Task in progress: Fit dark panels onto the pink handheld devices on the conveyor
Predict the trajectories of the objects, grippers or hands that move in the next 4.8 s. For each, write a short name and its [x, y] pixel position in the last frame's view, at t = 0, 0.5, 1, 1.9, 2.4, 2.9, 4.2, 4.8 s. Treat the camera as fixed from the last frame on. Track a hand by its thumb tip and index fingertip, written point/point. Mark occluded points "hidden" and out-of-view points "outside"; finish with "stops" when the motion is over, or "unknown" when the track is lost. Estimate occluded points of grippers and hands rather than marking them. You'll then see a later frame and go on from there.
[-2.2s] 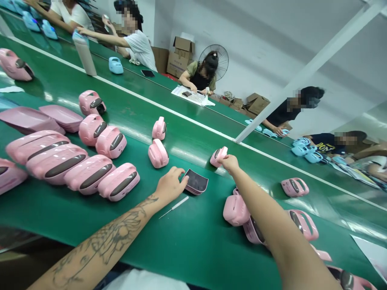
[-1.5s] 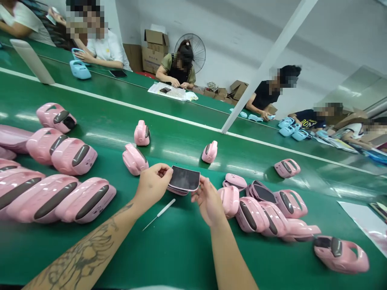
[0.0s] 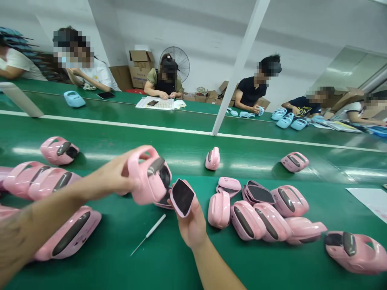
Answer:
pink handheld device: hidden [163, 199] [162, 211] [145, 225] [144, 230] [145, 227] [138, 218] [140, 229]
dark panel with pink rim: [183, 197] [176, 197] [174, 199] hidden hidden hidden hidden hidden
right hand: [196, 196]/[186, 180] [178, 204]/[172, 189] [179, 208]/[162, 199] [143, 258]/[155, 205] [141, 264]/[154, 207] [147, 258]/[154, 208] [143, 250]/[163, 199] [160, 245]/[160, 211]

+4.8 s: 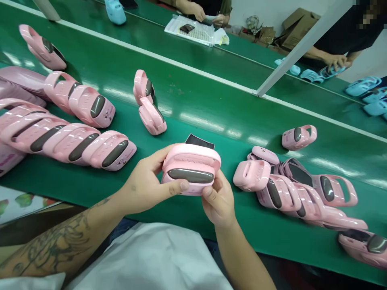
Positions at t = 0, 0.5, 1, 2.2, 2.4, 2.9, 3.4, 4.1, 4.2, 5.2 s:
pink handheld device: [191, 168] [186, 175] [203, 170] [235, 95] [231, 107] [295, 123] stops
dark panel with pink rim: [200, 143] [200, 143] [200, 143] [200, 143] [193, 145] [195, 144] [196, 142] [196, 143] [196, 144] [229, 130]
left hand: [191, 189]/[187, 145] [179, 188]/[184, 156] [164, 155]/[199, 148] [189, 150]/[191, 153] [183, 144]/[185, 144] [184, 141]/[183, 141] [184, 140]/[185, 142] [186, 144]/[185, 145] [185, 143]/[185, 144] [216, 117]/[214, 115]
right hand: [206, 188]/[198, 157] [196, 200]/[200, 163] [257, 169]/[215, 148] [232, 94]/[239, 96] [229, 108]/[236, 107] [214, 138]/[212, 141] [213, 138]/[212, 143] [212, 141]/[211, 142] [211, 140]/[210, 141] [248, 125]/[225, 117]

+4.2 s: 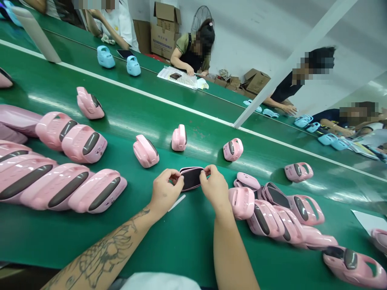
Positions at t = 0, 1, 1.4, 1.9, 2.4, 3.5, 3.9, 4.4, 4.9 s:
pink handheld device: [179, 138] [179, 138] [179, 138] [179, 138] hidden [196, 160] [185, 166] [182, 175] [183, 176]
dark panel with pink rim: [191, 178] [221, 167] [221, 167] [232, 166] [243, 165] hidden hidden hidden hidden
left hand: [181, 177]/[181, 177] [207, 154]/[205, 152] [215, 176]/[212, 166] [191, 154]/[186, 130] unknown
right hand: [203, 171]/[203, 172] [233, 160]/[215, 154] [227, 162]/[214, 153] [244, 164]/[226, 154] [254, 167]/[238, 155] unknown

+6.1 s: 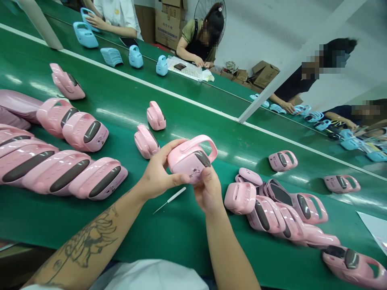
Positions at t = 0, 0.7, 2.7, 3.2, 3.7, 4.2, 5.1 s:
pink handheld device: [191, 158] [197, 163] [196, 152] [202, 148] [215, 143] [227, 143] [260, 154]
dark panel with pink rim: [190, 173] [190, 173] [190, 173] [190, 173] [190, 173] [190, 173] [196, 164]
right hand: [205, 166]/[193, 152] [199, 175]/[203, 158] [244, 159]/[211, 142] [216, 146]/[216, 134] [238, 143]/[221, 134] [222, 145]/[228, 146] [207, 161]/[210, 166]

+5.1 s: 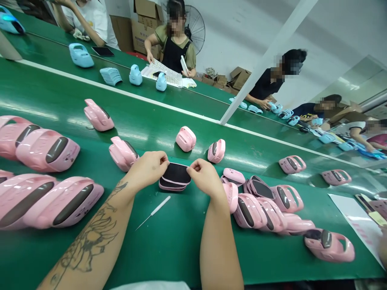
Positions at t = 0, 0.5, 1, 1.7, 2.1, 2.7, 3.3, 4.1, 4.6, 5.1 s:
pink handheld device: [186, 139] [186, 139] [182, 142] [175, 150] [177, 153] [168, 159] [170, 159] [168, 161] [170, 161] [162, 149]
dark panel with pink rim: [177, 172] [230, 152] [268, 154] [194, 150] hidden hidden hidden hidden hidden hidden
left hand: [167, 162]/[166, 166] [194, 134]/[185, 134] unknown
right hand: [188, 168]/[191, 172] [233, 145]/[209, 143] [258, 150]/[240, 144] [189, 150]/[183, 145] [197, 147]/[174, 149] [161, 180]/[178, 141] [165, 179]/[179, 141] [164, 182]/[178, 143] [167, 183]/[178, 143] [186, 151]/[159, 151]

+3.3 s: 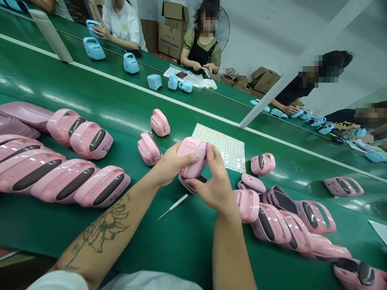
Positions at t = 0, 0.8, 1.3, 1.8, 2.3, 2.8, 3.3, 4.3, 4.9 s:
pink handheld device: [192, 158] [191, 159] [192, 160] [186, 147] [196, 171] [189, 187] [196, 186] [204, 174] [236, 154]
left hand: [203, 154]/[201, 146] [206, 161]/[198, 142] [206, 156]/[199, 147] unknown
right hand: [189, 177]/[208, 141] [191, 180]/[213, 144] [191, 180]/[209, 143] [215, 152]/[186, 149] [214, 183]/[205, 166] [195, 205]/[204, 180] [230, 196]/[205, 172] [221, 176]/[211, 169] [233, 153]/[235, 155]

